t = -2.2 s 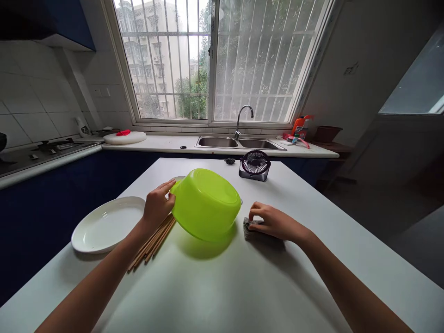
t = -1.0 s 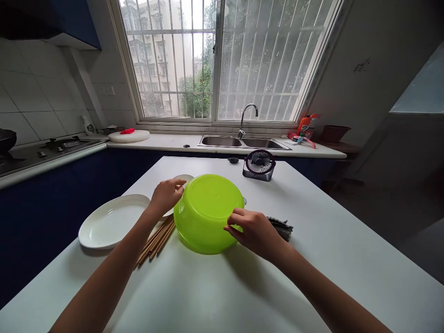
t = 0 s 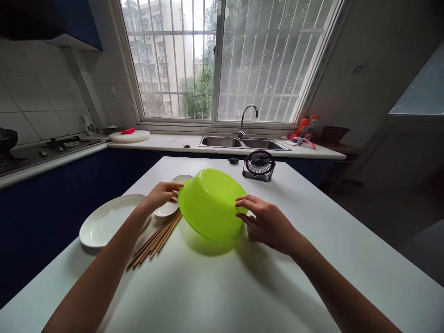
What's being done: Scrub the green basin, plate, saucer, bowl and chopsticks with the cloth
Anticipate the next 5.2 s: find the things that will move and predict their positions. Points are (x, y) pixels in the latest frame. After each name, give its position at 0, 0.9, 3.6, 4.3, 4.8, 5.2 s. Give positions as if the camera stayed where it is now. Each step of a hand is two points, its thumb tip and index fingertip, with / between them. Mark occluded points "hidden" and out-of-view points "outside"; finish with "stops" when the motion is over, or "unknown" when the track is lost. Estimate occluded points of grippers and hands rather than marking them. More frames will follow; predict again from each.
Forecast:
green plastic basin: (212, 205) (222, 187) hidden (326, 195) (320, 195) (320, 195)
left hand: (182, 194)/(187, 188) (190, 185)/(193, 180) (246, 221)/(256, 210) (244, 221)/(255, 211) (222, 185)/(230, 175) (143, 183)/(147, 181)

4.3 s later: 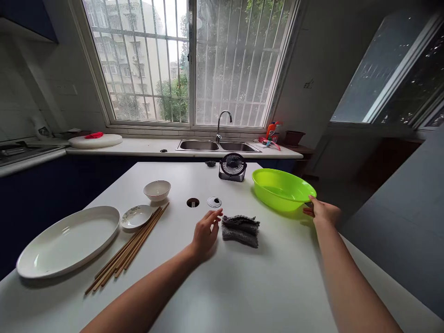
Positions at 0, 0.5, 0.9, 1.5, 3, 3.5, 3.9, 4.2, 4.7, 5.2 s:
large white oval plate: (71, 240) (71, 240) (71, 240) (71, 240) (71, 240) (80, 234) (86, 229) (89, 222) (120, 215) (165, 225)
left hand: (214, 222)/(224, 211) (188, 189)/(195, 179) (103, 194)/(110, 191) (81, 215)/(87, 210) (96, 213)/(108, 206) (70, 216)/(76, 212) (72, 212)/(77, 209) (71, 204)/(76, 200) (100, 196)/(105, 194) (144, 207)/(150, 206)

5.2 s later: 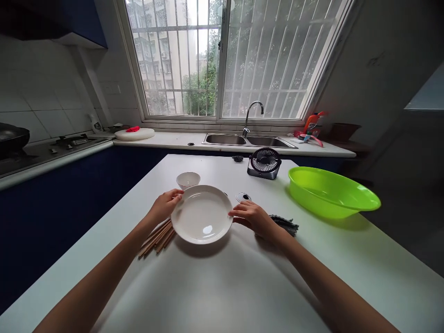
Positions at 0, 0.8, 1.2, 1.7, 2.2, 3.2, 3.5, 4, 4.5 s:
large white oval plate: (202, 215) (218, 221) (219, 221) (219, 221) (217, 222) (218, 221) (219, 218) (218, 213) (219, 214)
dark gray cloth: (283, 226) (283, 226) (270, 228) (267, 227) (233, 207) (231, 209) (235, 202) (223, 197) (214, 196)
left hand: (183, 195)/(186, 195) (195, 208)/(200, 203) (196, 209)/(199, 202) (198, 224)/(203, 220) (200, 233)/(200, 212) (196, 240)/(196, 230) (200, 237)/(199, 216) (198, 231)/(199, 217) (195, 228)/(198, 220)
right hand: (231, 219)/(228, 218) (247, 224)/(242, 225) (257, 218)/(251, 199) (267, 229)/(258, 222) (233, 210)/(227, 204) (230, 213)/(223, 207) (230, 202)/(229, 202) (221, 197)/(221, 198) (211, 196)/(210, 197)

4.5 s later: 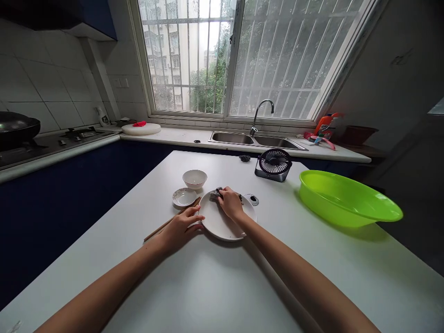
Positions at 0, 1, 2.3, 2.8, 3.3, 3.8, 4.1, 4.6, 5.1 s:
dark gray cloth: (221, 196) (214, 200) (213, 218) (229, 227) (248, 218) (243, 213) (254, 214) (255, 207) (254, 216)
left hand: (202, 228)/(206, 220) (202, 227)/(206, 220) (202, 223)/(203, 214) (203, 223)/(202, 219) (204, 225)/(202, 219) (203, 224)/(202, 217) (204, 224)/(202, 218) (204, 212)/(203, 200) (202, 216)/(205, 198)
right hand: (219, 196)/(217, 197) (210, 200)/(204, 199) (212, 224)/(205, 227) (227, 234)/(220, 238) (251, 225)/(245, 232) (242, 215)/(240, 223) (253, 218)/(252, 226) (252, 210)/(243, 207) (253, 218)/(244, 211)

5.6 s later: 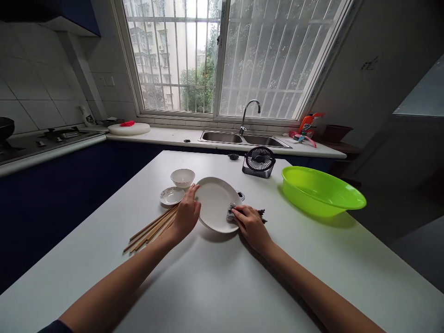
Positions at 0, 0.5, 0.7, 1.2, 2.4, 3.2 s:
large white oval plate: (218, 205) (219, 206) (219, 206) (214, 206) (212, 205) (208, 207)
dark gray cloth: (239, 215) (228, 225) (228, 226) (231, 224) (232, 220) (229, 221)
left hand: (195, 201)/(200, 184) (194, 199)/(198, 179) (194, 198)/(199, 179) (191, 198)/(195, 181) (189, 202)/(194, 180) (194, 215)/(182, 192)
right hand: (236, 216)/(228, 211) (226, 231)/(217, 228) (227, 237)/(221, 229) (228, 233)/(223, 229) (231, 227)/(224, 224) (229, 227)/(221, 223)

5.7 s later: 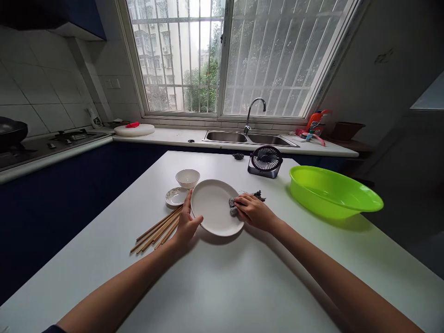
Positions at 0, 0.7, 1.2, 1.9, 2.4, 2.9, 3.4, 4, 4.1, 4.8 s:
dark gray cloth: (240, 205) (215, 190) (212, 210) (213, 214) (212, 213) (225, 228) (238, 205) (218, 203) (218, 206) (244, 204)
right hand: (238, 208)/(232, 208) (212, 192)/(207, 188) (206, 215)/(201, 215) (208, 219)/(202, 217) (208, 220)/(202, 219) (224, 232)/(219, 235) (235, 206)/(236, 214) (215, 205)/(210, 207) (215, 208)/(211, 210) (245, 202)/(236, 200)

